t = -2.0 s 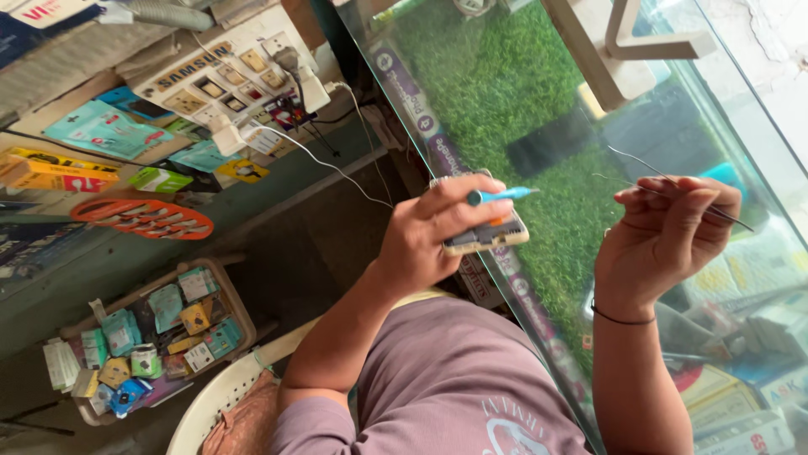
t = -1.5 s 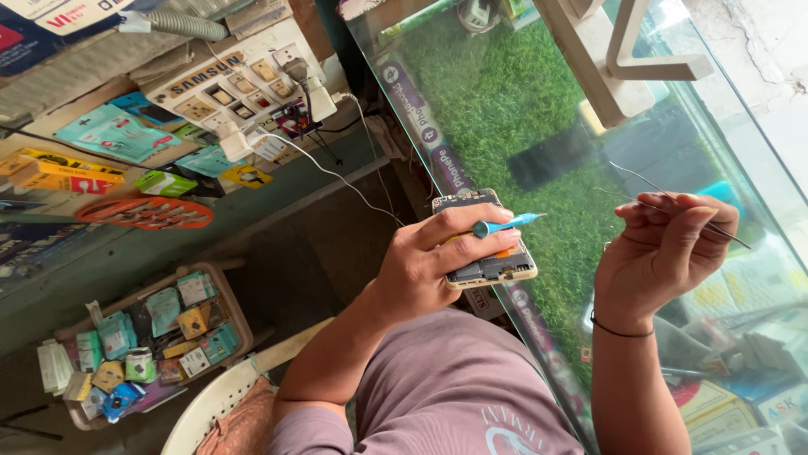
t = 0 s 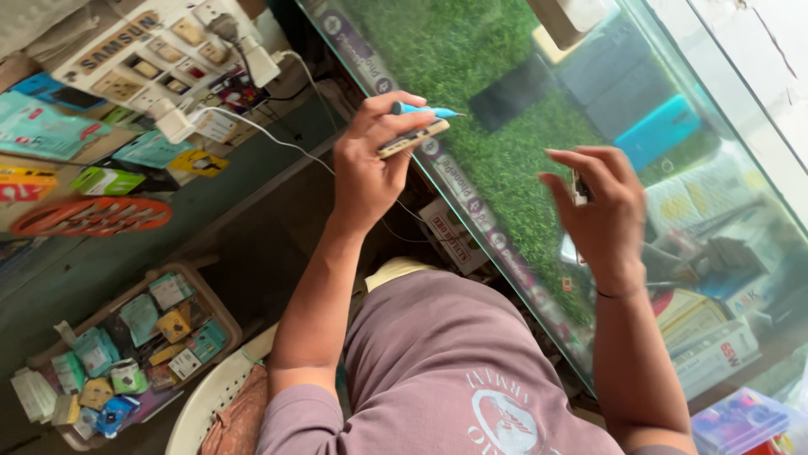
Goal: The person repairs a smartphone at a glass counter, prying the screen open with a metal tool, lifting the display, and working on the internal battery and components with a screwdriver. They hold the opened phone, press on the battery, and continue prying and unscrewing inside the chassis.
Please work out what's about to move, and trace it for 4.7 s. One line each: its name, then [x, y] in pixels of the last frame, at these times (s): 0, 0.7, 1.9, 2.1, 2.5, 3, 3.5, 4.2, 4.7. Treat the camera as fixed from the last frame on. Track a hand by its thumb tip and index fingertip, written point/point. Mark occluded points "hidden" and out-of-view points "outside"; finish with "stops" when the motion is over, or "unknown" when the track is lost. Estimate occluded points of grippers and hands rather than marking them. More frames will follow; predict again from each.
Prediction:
gold smartphone with open back: [414, 136] [412, 185] [461, 208] [477, 188] [502, 169] [539, 141] [542, 128] [546, 133] [546, 134]
blue screwdriver: [427, 111] [417, 156] [529, 155] [507, 142] [524, 127] hidden hidden hidden hidden
white charging cable: [316, 159] [316, 159] [316, 159] [316, 159] [316, 159] [316, 159] [316, 159] [363, 155] [361, 156]
left hand: [424, 128]/[428, 112] [422, 184]/[421, 168] [467, 198]/[478, 187] [496, 188]/[498, 172] [521, 167]/[519, 151] [539, 148]/[525, 130] [454, 215]/[448, 223] [484, 181]/[479, 174] [478, 189]/[474, 184]
right hand: [544, 175]/[557, 149] [437, 175]/[422, 146] [514, 168]/[500, 171] [508, 182]/[478, 164] [517, 165]/[481, 141] [555, 143]/[518, 123] [543, 134]/[536, 117] [550, 135]/[541, 129] [551, 136]/[539, 126]

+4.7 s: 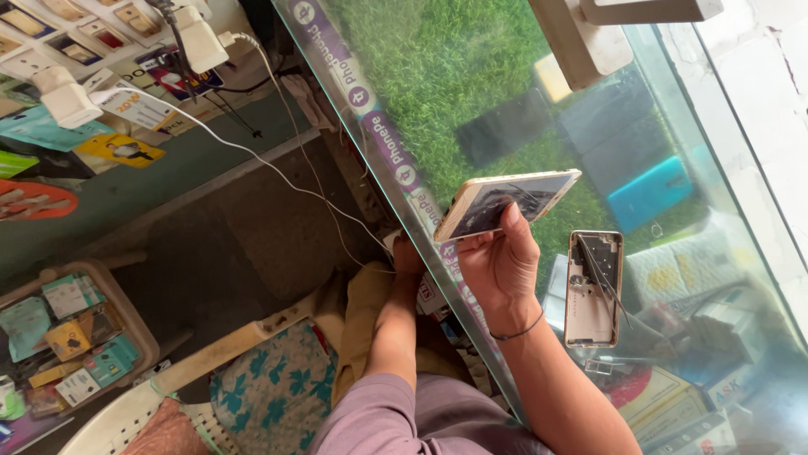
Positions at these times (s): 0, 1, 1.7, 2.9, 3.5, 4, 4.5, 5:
gold smartphone with open back: [508, 203] [516, 198] [551, 215] [551, 212] [514, 183] [488, 120] [479, 113] [473, 114]
white charging cable: [295, 187] [279, 192] hidden hidden hidden hidden [253, 217] [289, 192]
left hand: [430, 235]/[427, 229] [404, 261]/[405, 253] [510, 330]/[517, 332] [522, 321]/[519, 315] [475, 258]/[464, 255] [423, 155]/[410, 159] [418, 128]/[411, 135] [407, 133]/[398, 140]
right hand: [513, 208]/[501, 193] [538, 203]/[506, 197] [536, 209]/[531, 211] [539, 210]/[532, 208] [537, 184]/[502, 177] [507, 108]/[477, 98] [488, 97]/[474, 102] [483, 97]/[474, 108]

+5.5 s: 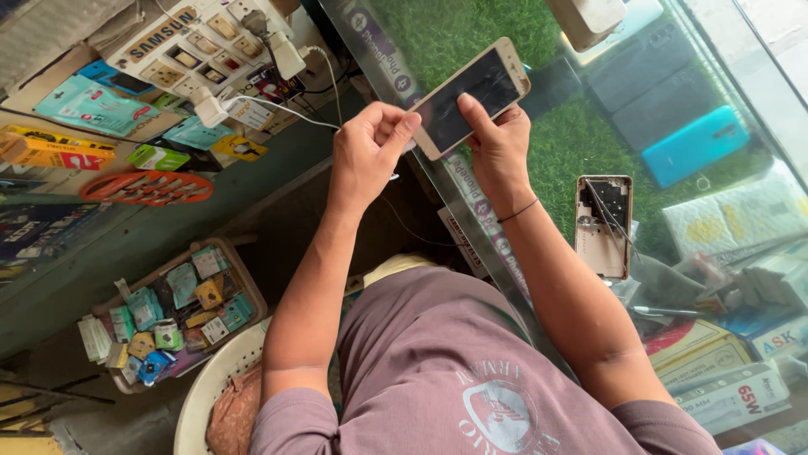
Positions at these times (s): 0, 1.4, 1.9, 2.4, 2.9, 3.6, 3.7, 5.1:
gold smartphone with open back: [470, 99] [445, 95] [446, 97] [443, 97] [442, 97] [451, 98] [452, 98] [484, 107]
white charging cable: [326, 125] [334, 121] [339, 120] [340, 117] [340, 118] [341, 119] [341, 119] [337, 128]
left hand: [417, 115]/[410, 123] [424, 125]/[416, 113] [427, 126]/[424, 110] [412, 115]/[424, 115] [412, 114]/[424, 115] [426, 120]/[429, 113] [430, 121]/[429, 114] [485, 155]/[456, 93]
right hand: [464, 92]/[469, 90] [460, 98]/[466, 93] [463, 97]/[469, 90] [467, 94]/[467, 85] [466, 92]/[466, 83] [473, 88]/[469, 85] [473, 90]/[467, 87] [495, 133]/[459, 81]

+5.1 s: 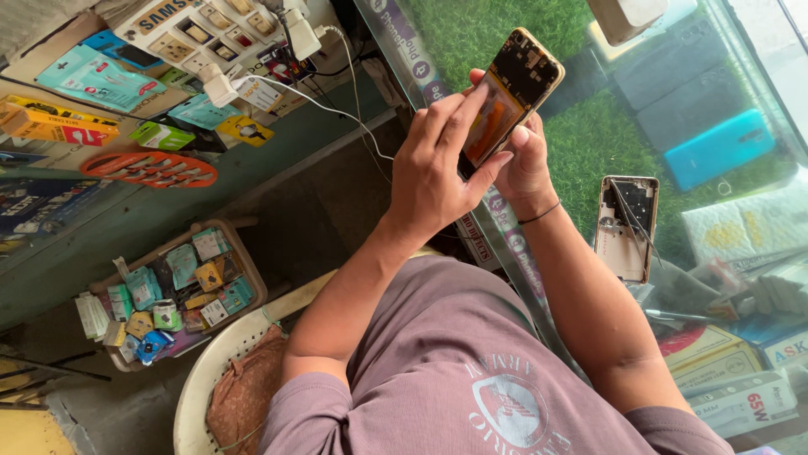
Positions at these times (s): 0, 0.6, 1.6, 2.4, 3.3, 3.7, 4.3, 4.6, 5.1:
gold smartphone with open back: [508, 101] [501, 99] [491, 97] [466, 93] [455, 111] [456, 111] [456, 113] [466, 113] [537, 143]
blue screwdriver: hidden hidden [519, 87] [512, 102] [520, 105] [520, 104] [519, 102] [522, 99] [541, 102]
white charging cable: [356, 119] [357, 118] [358, 119] [359, 116] [352, 114] [353, 112] [352, 114] [355, 118] [363, 134]
left hand: [507, 151]/[481, 86] [501, 149]/[490, 78] [486, 141]/[481, 77] [455, 125]/[460, 92] [435, 108]/[439, 95] [437, 108]/[441, 96] [437, 110]/[440, 98] [455, 124]/[454, 103] [530, 187]/[525, 149]
right hand: [518, 128]/[481, 74] [509, 133]/[475, 78] [492, 123]/[467, 92] [467, 114]/[475, 90] [467, 114]/[479, 112] [468, 114]/[480, 112] [471, 114]/[479, 111] [480, 110]/[484, 106] [522, 130]/[508, 122]

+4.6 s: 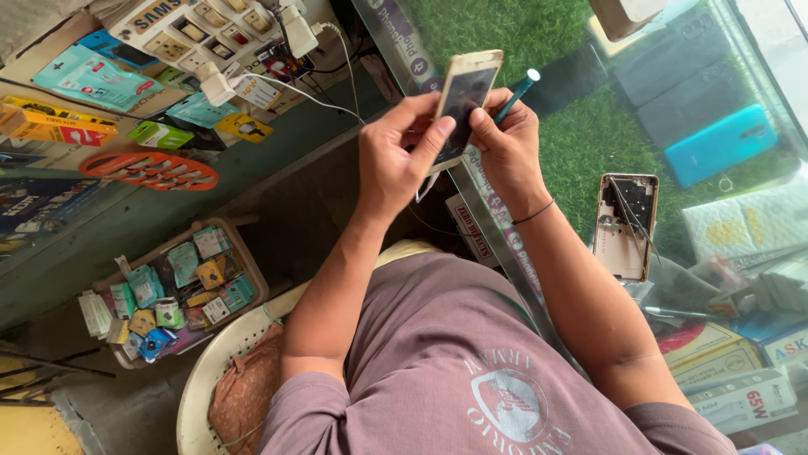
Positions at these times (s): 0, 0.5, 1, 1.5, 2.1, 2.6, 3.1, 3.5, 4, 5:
gold smartphone with open back: [461, 110] [530, 140] [543, 149] [538, 146] [521, 135] [532, 133] [539, 151] [539, 155] [533, 152] [451, 121]
blue screwdriver: [516, 96] [535, 99] [555, 103] hidden hidden [559, 88] [549, 109] [549, 110] [548, 110] [526, 112]
white charging cable: [348, 112] [355, 129] [352, 134] [352, 132] [348, 124] [351, 125] [344, 127] [343, 128] [343, 127] [339, 116]
left hand: [448, 120]/[448, 99] [521, 185]/[517, 147] [536, 200]/[537, 165] [528, 196]/[536, 166] [519, 166]/[510, 148] [531, 168]/[522, 147] [542, 187]/[531, 162] [541, 190]/[532, 166] [532, 187]/[526, 160] [434, 100]/[431, 98]
right hand: [474, 107]/[478, 103] [515, 128]/[502, 120] [524, 131]/[511, 135] [520, 126]/[511, 133] [500, 123]/[499, 117] [527, 134]/[509, 120] [529, 134]/[519, 134] [528, 130]/[521, 135] [520, 128]/[515, 130] [471, 115]/[483, 115]

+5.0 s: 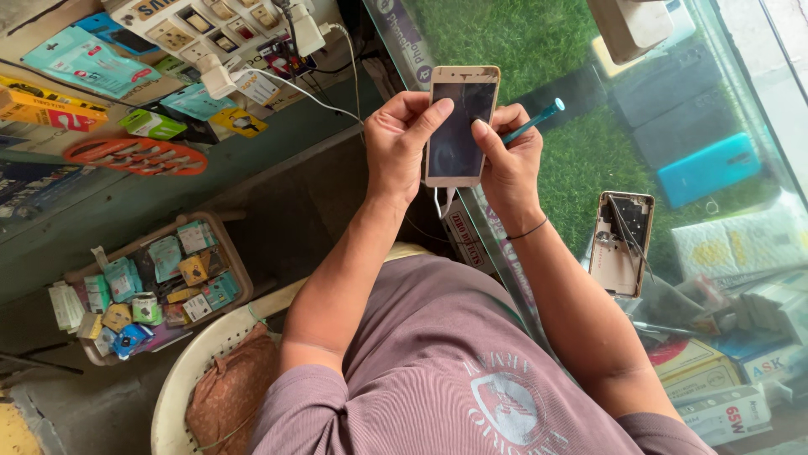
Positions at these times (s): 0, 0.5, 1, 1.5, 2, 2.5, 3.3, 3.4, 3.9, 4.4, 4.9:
gold smartphone with open back: [460, 126] [457, 126] [448, 122] [444, 123] [439, 126] [441, 126] [442, 124] [444, 124] [512, 129] [531, 127] [543, 137]
blue screwdriver: [533, 123] [531, 122] [523, 118] [516, 117] [510, 121] [512, 121] [514, 121] [514, 121] hidden hidden hidden
left hand: [444, 105]/[441, 102] [438, 103]/[439, 99] [428, 102]/[427, 97] [424, 102]/[421, 98] [419, 104]/[418, 101] [420, 105]/[421, 97] [421, 107]/[420, 103] [423, 108]/[423, 102] [521, 177]/[504, 134] [535, 185]/[535, 150] [539, 203]/[547, 160]
right hand: [479, 121]/[491, 122] [472, 123]/[487, 127] [463, 121]/[481, 124] [459, 119]/[474, 122] [454, 119]/[467, 123] [455, 122]/[470, 126] [460, 122]/[470, 120] [462, 121]/[469, 121] [489, 118]/[475, 114] [513, 117]/[491, 120] [529, 115]/[502, 124]

